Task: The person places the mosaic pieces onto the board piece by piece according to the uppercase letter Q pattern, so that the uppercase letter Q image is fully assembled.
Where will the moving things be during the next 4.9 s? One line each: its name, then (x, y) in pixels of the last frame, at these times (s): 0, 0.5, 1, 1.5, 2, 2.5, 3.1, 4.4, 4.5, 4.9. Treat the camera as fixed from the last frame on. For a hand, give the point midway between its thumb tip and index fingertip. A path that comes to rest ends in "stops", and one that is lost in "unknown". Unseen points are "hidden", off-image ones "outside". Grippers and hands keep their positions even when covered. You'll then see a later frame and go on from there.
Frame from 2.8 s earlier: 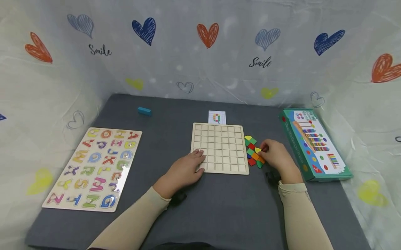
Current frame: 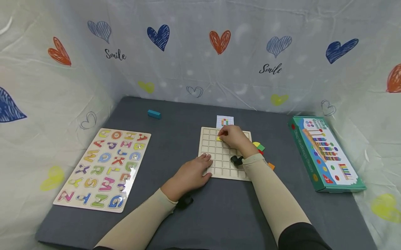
red square mosaic piece: (260, 152) (260, 152) (260, 152) (260, 152) (259, 152) (263, 147) (241, 129) (226, 138) stops
right hand: (218, 137) (241, 131) (263, 149) (260, 155) (261, 154) (263, 149) (243, 130) (227, 137) stops

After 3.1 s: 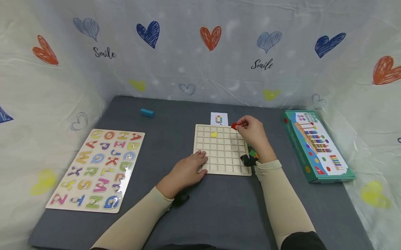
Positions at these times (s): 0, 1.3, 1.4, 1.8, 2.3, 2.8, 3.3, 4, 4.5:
red square mosaic piece: (235, 126) (220, 134) stops
yellow quarter-circle mosaic piece: (250, 139) (250, 139) (250, 139) (250, 139) (250, 139) (250, 139) (250, 139) (250, 139) (238, 130)
right hand: (236, 126) (221, 134) (221, 133) (220, 133) (220, 134) (242, 126) (249, 138) (250, 139) (238, 128)

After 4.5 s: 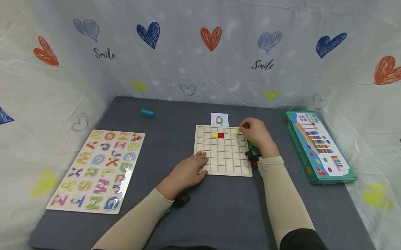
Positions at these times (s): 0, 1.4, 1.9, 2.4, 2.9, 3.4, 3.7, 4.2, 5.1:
yellow quarter-circle mosaic piece: (239, 131) (227, 135) stops
green square mosaic piece: (257, 143) (257, 143) (257, 143) (257, 143) (257, 143) (255, 143) (255, 143) (256, 142) (229, 138)
right hand: (239, 128) (226, 134) (226, 135) (229, 133) (256, 134) (256, 143) (255, 143) (255, 143) (229, 136)

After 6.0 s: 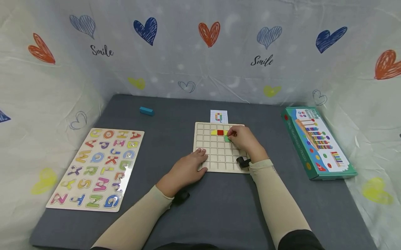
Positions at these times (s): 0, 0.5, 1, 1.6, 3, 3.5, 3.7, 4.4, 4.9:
green square mosaic piece: hidden hidden hidden (253, 152) (232, 143) (229, 146) stops
right hand: (227, 137) (226, 138) (232, 137) (254, 150) (232, 142) (227, 144) (227, 146) stops

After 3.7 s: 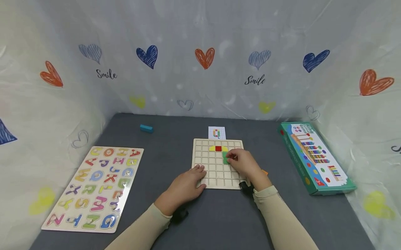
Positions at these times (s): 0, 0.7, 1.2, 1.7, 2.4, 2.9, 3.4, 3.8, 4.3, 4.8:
orange square mosaic piece: hidden hidden hidden hidden (256, 170) (256, 170) (254, 156) (228, 144) (212, 150) (212, 153)
right hand: (225, 160) (225, 161) (225, 162) (238, 152) (255, 170) (253, 171) (252, 156) (227, 143) (210, 148) (209, 151)

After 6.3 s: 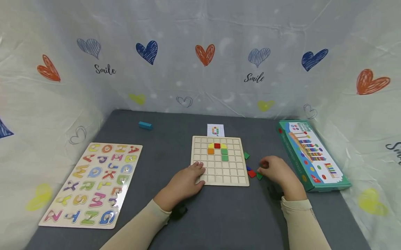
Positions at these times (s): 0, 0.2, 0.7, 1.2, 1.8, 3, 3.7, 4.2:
orange square mosaic piece: (262, 170) (262, 170) (261, 170) (258, 161) (216, 152) (211, 157) stops
right hand: (257, 167) (258, 172) (258, 170) (254, 160) (215, 151) (209, 156) (216, 153) (247, 153)

